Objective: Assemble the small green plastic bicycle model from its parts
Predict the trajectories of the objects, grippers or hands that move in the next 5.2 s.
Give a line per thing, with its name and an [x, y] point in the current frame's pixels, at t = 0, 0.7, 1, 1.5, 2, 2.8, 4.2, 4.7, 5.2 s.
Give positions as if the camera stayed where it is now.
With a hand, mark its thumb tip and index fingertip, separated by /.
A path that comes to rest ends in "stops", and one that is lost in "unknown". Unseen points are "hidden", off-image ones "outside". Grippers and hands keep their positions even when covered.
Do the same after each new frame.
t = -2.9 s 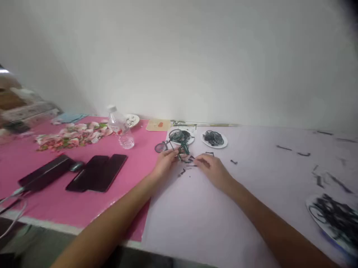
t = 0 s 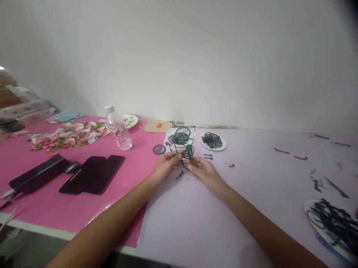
left hand: [183, 155]/[185, 151] [187, 156]/[187, 154] [188, 157]/[188, 154] [188, 158]/[188, 155] [190, 160]/[189, 155] [188, 157]/[188, 155] [192, 165]/[188, 155] [192, 164]/[188, 155] [184, 154]/[187, 155]
right hand: [188, 164]/[190, 162] [191, 162]/[200, 158] [192, 161]/[200, 159] [192, 161]/[199, 158] [192, 162]/[198, 159] stops

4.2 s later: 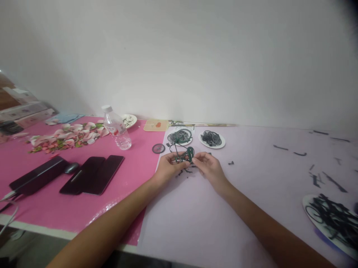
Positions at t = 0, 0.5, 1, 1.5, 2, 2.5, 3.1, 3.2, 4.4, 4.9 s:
green plastic bicycle model: [184, 148] [184, 148] [183, 147] [183, 147] [179, 145] [167, 137] [171, 139] [171, 139] [175, 140] [176, 141]
left hand: [191, 163]/[187, 154] [191, 162]/[187, 153] [183, 153]/[186, 153] [191, 164]/[186, 154] [186, 158]/[181, 149] [178, 149]/[171, 141] [179, 152]/[174, 143] [180, 152]/[174, 143] [182, 155]/[176, 147] [182, 156]/[176, 147]
right hand: [193, 158]/[195, 159] [192, 159]/[196, 159] [192, 159]/[195, 159] [192, 160]/[197, 155] [195, 157]/[196, 158] [191, 172]/[187, 154] [193, 168]/[186, 163] [195, 168]/[186, 163] [205, 170]/[192, 169] [192, 165]/[190, 168]

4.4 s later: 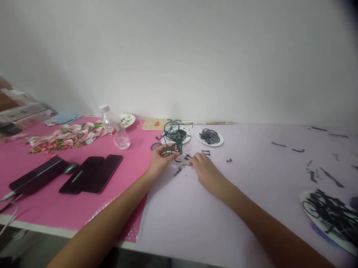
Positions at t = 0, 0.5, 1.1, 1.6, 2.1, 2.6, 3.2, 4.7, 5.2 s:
green plastic bicycle model: [173, 138] [174, 139] [174, 140] [175, 141] [178, 145] [179, 146] [180, 147] [183, 148] [180, 149]
small black screwdriver: [186, 165] [186, 165] [189, 165] [188, 165] [194, 161] [194, 163] [192, 159] [194, 160] [193, 162]
left hand: [179, 154]/[174, 145] [180, 154]/[174, 145] [181, 155]/[175, 146] [182, 156]/[177, 147] [185, 159]/[180, 151] [186, 160]/[182, 152] [186, 159]/[182, 152] [183, 156]/[185, 153] [180, 152]/[181, 151]
right hand: [203, 168]/[190, 167] [190, 162]/[188, 166] [197, 170]/[198, 173] [193, 163]/[192, 167] [192, 160]/[191, 159] [193, 162]/[189, 161] [192, 162]/[189, 165] [192, 162]/[190, 161] [190, 162]/[190, 159]

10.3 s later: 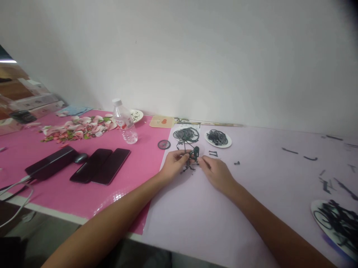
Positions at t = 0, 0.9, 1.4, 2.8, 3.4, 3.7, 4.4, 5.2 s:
left hand: [192, 154]/[193, 151] [191, 152]/[192, 150] [191, 152]/[191, 150] [189, 152]/[190, 150] [190, 152]/[191, 150] [189, 152]/[191, 152] [192, 155]/[184, 157] [189, 157]/[183, 157]
right hand: [199, 159]/[204, 169] [204, 156]/[204, 160] [202, 155]/[203, 156] [198, 158]/[198, 161] [200, 157]/[200, 160] [199, 158]/[200, 162] [199, 165]/[201, 169] [199, 167]/[195, 168]

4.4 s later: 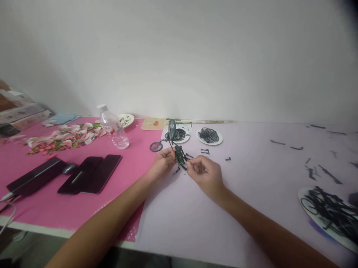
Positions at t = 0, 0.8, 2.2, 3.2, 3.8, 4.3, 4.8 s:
green plastic bicycle model: [177, 147] [175, 148] [179, 145] [186, 149] [195, 144] [184, 152] [176, 154]
left hand: [181, 155]/[174, 157] [179, 157]/[173, 158] [179, 151]/[179, 150] [187, 160]/[185, 154] [185, 158]/[184, 153] [194, 164]/[193, 150] [187, 156]/[184, 148]
right hand: [188, 165]/[191, 168] [189, 166]/[186, 168] [185, 164]/[191, 156] [191, 154]/[191, 151] [196, 152]/[198, 147] [191, 158]/[190, 153] [187, 162]/[184, 154]

